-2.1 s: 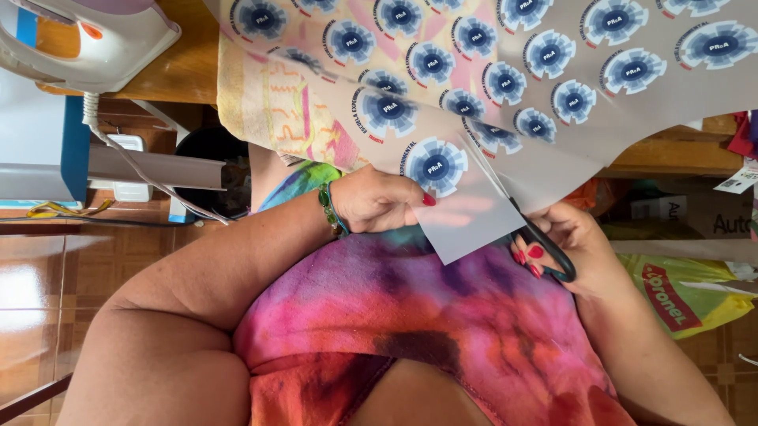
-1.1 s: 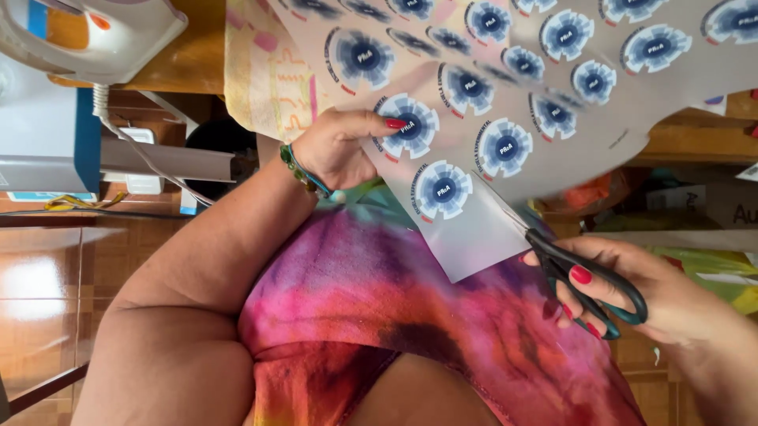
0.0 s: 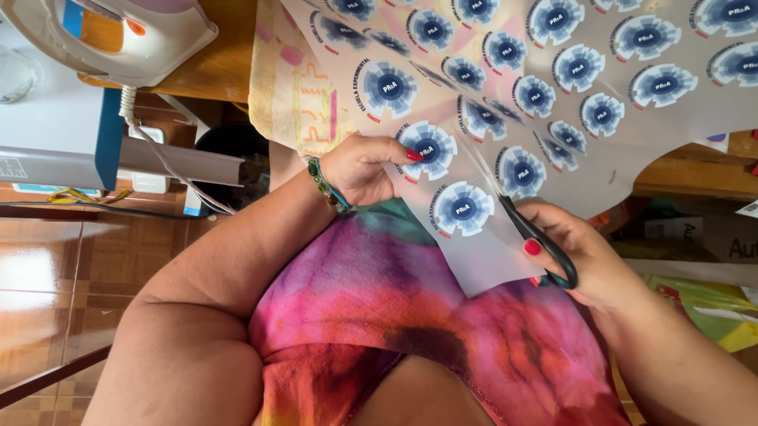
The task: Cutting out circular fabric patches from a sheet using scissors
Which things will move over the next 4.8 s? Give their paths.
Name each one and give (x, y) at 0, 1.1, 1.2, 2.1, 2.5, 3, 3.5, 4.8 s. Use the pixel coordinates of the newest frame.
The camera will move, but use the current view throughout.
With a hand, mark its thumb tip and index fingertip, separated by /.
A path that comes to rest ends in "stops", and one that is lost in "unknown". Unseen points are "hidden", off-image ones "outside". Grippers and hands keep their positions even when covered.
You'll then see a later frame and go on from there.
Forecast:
black-handled scissors: (507, 206) (491, 180) (490, 181) (481, 182) (476, 169) (469, 156) (459, 143) (451, 134)
large translucent sheet of round blue logos: (539, 77) (529, 70) (527, 72) (530, 65) (539, 60) (540, 56) (542, 42) (545, 31)
left hand: (412, 162)/(436, 149) (414, 166)/(434, 141) (410, 165)/(430, 144) (377, 118)/(400, 123) (380, 116)/(402, 123) (381, 121)/(406, 126) (379, 119)/(407, 121) (356, 70)/(371, 63)
right hand: (525, 247)/(507, 224) (496, 218)/(488, 194) (498, 219)/(492, 197) (489, 215)/(482, 197) (480, 207)/(476, 187) (470, 191)/(466, 171) (464, 177)/(460, 160) (456, 161)/(452, 149)

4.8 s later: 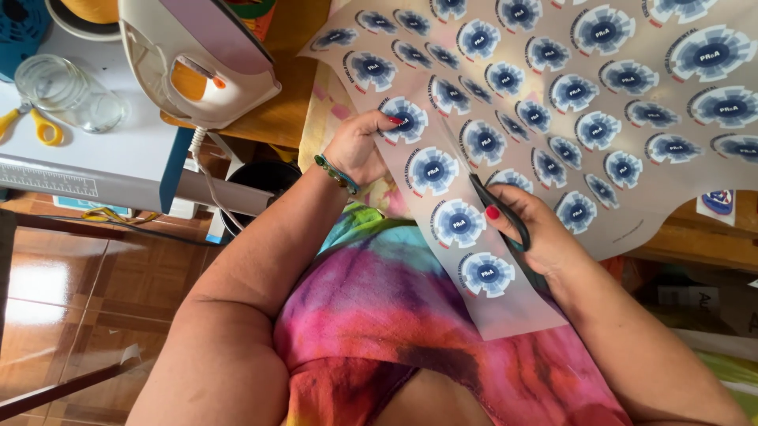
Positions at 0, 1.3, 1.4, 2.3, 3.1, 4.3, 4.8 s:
black-handled scissors: (478, 186) (471, 166) (468, 158) (456, 140) (452, 147) (455, 98) (449, 85)
large translucent sheet of round blue logos: (563, 106) (555, 102) (556, 101) (554, 82) (551, 92) (584, 80) (582, 75)
left hand: (396, 126)/(409, 121) (398, 136)/(415, 126) (398, 135)/(415, 124) (398, 140)/(420, 124) (364, 87)/(372, 83) (388, 73)/(405, 67) (387, 71)/(404, 66)
right hand: (482, 210)/(478, 200) (478, 187)/(475, 179) (471, 182)/(469, 174) (459, 156)/(458, 153) (454, 167)/(455, 165) (457, 122)/(456, 113) (452, 109)/(451, 103)

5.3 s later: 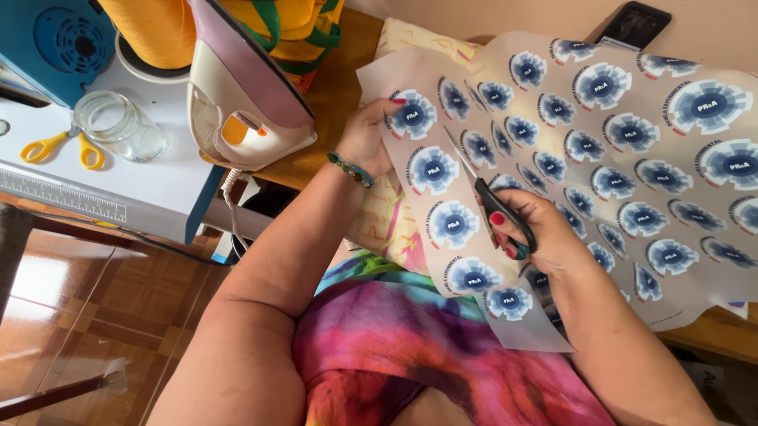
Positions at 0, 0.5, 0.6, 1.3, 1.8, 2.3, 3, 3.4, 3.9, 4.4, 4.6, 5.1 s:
black-handled scissors: (483, 191) (482, 180) (482, 179) (473, 158) (469, 140) (461, 122) (451, 104) (450, 100) (448, 97) (466, 95) (513, 121) (599, 167)
translucent strip of round blue logos: hidden hidden hidden hidden hidden hidden (470, 211) (470, 211) (468, 210) (455, 215) (459, 213) (489, 261)
left hand: (398, 107)/(410, 109) (401, 115)/(418, 114) (402, 116)/(419, 115) (408, 120)/(425, 116) (411, 122)/(428, 117) (420, 130)/(428, 126) (420, 133)/(428, 129) (421, 135)/(430, 130) (425, 134)/(434, 130) (416, 135)/(424, 132) (393, 124)/(398, 120) (473, 189)/(420, 187)
right hand: (489, 215)/(487, 206) (480, 208)/(479, 192) (480, 206)/(480, 192) (470, 181)/(471, 168) (469, 165)/(471, 155) (460, 144)/(471, 133) (450, 124)/(469, 117) (449, 123)/(469, 117) (447, 118)/(466, 109) (460, 114)/(472, 102) (492, 149)/(504, 129) (548, 211)/(585, 175)

